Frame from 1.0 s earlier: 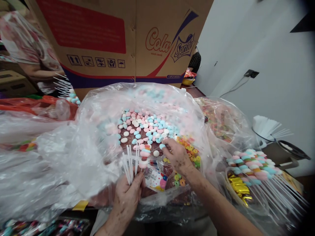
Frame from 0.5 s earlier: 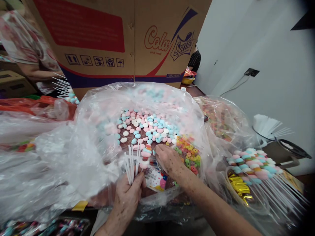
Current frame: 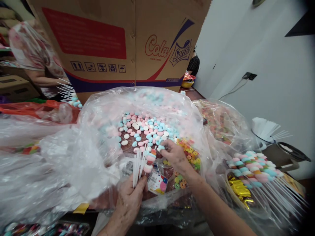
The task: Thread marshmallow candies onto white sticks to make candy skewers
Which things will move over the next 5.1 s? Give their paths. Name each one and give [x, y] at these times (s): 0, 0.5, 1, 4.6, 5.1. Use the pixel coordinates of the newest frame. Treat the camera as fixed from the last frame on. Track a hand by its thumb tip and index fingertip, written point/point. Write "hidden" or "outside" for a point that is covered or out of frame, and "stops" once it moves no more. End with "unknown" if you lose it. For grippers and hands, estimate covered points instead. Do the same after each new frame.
bunch of white sticks: [137, 169] [145, 169] [145, 169] hidden hidden
right hand: [161, 151]/[159, 149] [165, 147]/[165, 143] [164, 151]/[157, 146] unknown

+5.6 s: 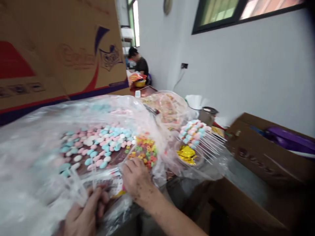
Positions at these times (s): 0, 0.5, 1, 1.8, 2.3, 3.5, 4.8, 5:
bunch of white sticks: hidden [76, 190] [83, 194] [80, 190] [76, 191] [79, 192] stops
white skewer stick: hidden [92, 180] [101, 175] [100, 171] [96, 172] [100, 174] stops
blue and white marshmallow: hidden hidden hidden hidden hidden [121, 150] [116, 147] [114, 150]
right hand: [122, 172]/[122, 172] [123, 173]/[119, 174] [113, 179]/[108, 175] [122, 144]/[114, 141] [119, 151]/[114, 154] [125, 148]/[120, 152] [117, 147]/[114, 149] [116, 148]/[113, 152]

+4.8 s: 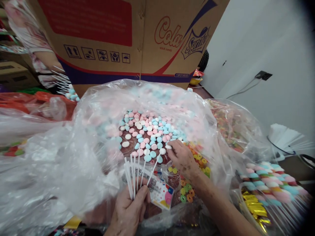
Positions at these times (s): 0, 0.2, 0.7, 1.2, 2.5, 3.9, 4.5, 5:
bunch of white sticks: [132, 178] [132, 179] [132, 179] [132, 178] [137, 179] [142, 180] [141, 180] [139, 179]
blue and white marshmallow: [168, 147] [166, 149] [161, 151] [160, 152] [169, 156] [168, 156] [166, 161] [154, 173]
right hand: [170, 148]/[166, 149] [169, 149]/[165, 151] [166, 151]/[161, 151] [165, 152]/[160, 154] [168, 156]/[170, 156] [171, 158]/[165, 153] [170, 164]/[163, 157] [183, 160]/[178, 158]

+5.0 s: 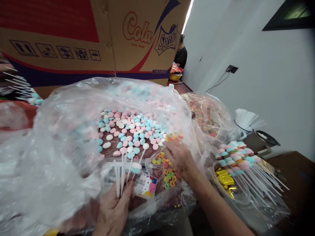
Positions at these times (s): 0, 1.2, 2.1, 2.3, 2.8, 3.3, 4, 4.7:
bunch of white sticks: [120, 177] [132, 176] [133, 179] [124, 178] [119, 178] stops
white skewer stick: [138, 165] [144, 167] [145, 170] [141, 167] [138, 164] stops
blue and white marshmallow: [136, 168] [142, 170] [143, 174] [139, 171] [136, 169] stops
green gummy ring: hidden [164, 148] [147, 168] [144, 164] [140, 161] stops
left hand: [134, 182]/[133, 186] [136, 184]/[140, 184] [137, 185]/[141, 183] [134, 183]/[137, 183] [132, 182]/[133, 186] unknown
right hand: [163, 151]/[159, 150] [165, 151]/[162, 151] [147, 173]/[144, 166] [151, 159]/[147, 147] [162, 144]/[158, 145] [157, 148]/[152, 149] [159, 142]/[156, 144] [149, 154]/[145, 157]

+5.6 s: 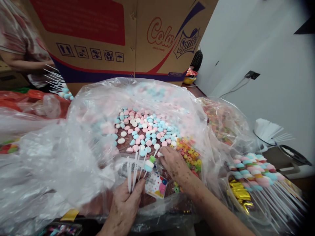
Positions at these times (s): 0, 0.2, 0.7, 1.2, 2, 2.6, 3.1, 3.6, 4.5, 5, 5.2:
bunch of white sticks: [132, 172] [133, 172] [142, 171] [140, 171] [138, 172] [134, 172] [135, 171] [137, 173] [144, 173] [145, 173] [142, 174]
white skewer stick: [150, 163] [150, 162] [156, 164] [154, 164] [152, 166] [151, 164] [150, 164] [152, 165] [156, 168] [157, 173] [155, 173]
blue and white marshmallow: [148, 166] [148, 166] [153, 167] [152, 168] [148, 172] [148, 170] [147, 170] [149, 170] [152, 173] [153, 177] [152, 177]
green gummy ring: [152, 159] [152, 159] [158, 161] [156, 161] [151, 167] [151, 164] [150, 164] [152, 165] [156, 168] [157, 174] [155, 173]
pink and white marshmallow: [160, 154] [159, 154] [166, 148] [161, 151] [155, 163] [153, 158] [153, 159] [155, 160] [159, 162] [160, 170] [158, 169]
green gummy ring: hidden hidden hidden hidden hidden hidden hidden [167, 149] [164, 154] [164, 167] [162, 165]
left hand: [145, 180]/[146, 178] [145, 179]/[146, 182] [148, 181]/[151, 179] [147, 181]/[150, 184] [145, 181]/[144, 189] [146, 180]/[146, 186] [147, 180]/[146, 189] [147, 180]/[146, 190] [148, 182]/[149, 194] [148, 183]/[147, 197] [149, 183]/[146, 197]
right hand: [164, 156]/[160, 158] [163, 155]/[159, 155] [166, 148]/[167, 145] [161, 152]/[157, 147] [157, 168]/[148, 158] [173, 149]/[170, 152] [170, 148]/[167, 151] [166, 151]/[162, 149] [166, 155]/[160, 150] [164, 171]/[159, 169] [165, 163]/[158, 160]

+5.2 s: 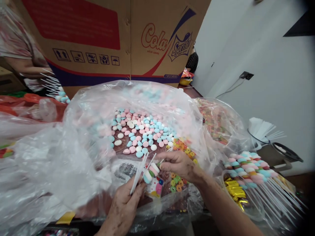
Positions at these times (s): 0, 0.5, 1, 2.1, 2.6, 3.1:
bunch of white sticks: [138, 174] [125, 172] [128, 172] [128, 172] [134, 174] [135, 173]
white skewer stick: [152, 173] [144, 165] [145, 165] [145, 165] [149, 168] [149, 167]
blue and white marshmallow: [148, 177] [141, 170] [142, 171] [142, 170] [146, 173] [146, 173]
green gummy ring: [152, 173] [143, 165] [145, 165] [145, 165] [149, 168] [149, 167]
pink and white marshmallow: [155, 169] [146, 160] [147, 159] [148, 159] [152, 162] [152, 162]
green gummy ring: [158, 165] [149, 154] [151, 153] [151, 153] [157, 157] [156, 157]
pink and white marshmallow: [154, 147] [153, 147] [161, 142] [156, 151] [162, 148] [160, 151]
left hand: [145, 183]/[143, 197] [141, 178]/[139, 190] [143, 179]/[140, 189] [142, 179]/[140, 185] [146, 181]/[147, 182] [145, 180]/[147, 185]
right hand: [161, 163]/[155, 160] [156, 150]/[152, 149] [165, 144]/[159, 143] [160, 156]/[156, 157] [163, 148]/[160, 145] [160, 151]/[156, 146]

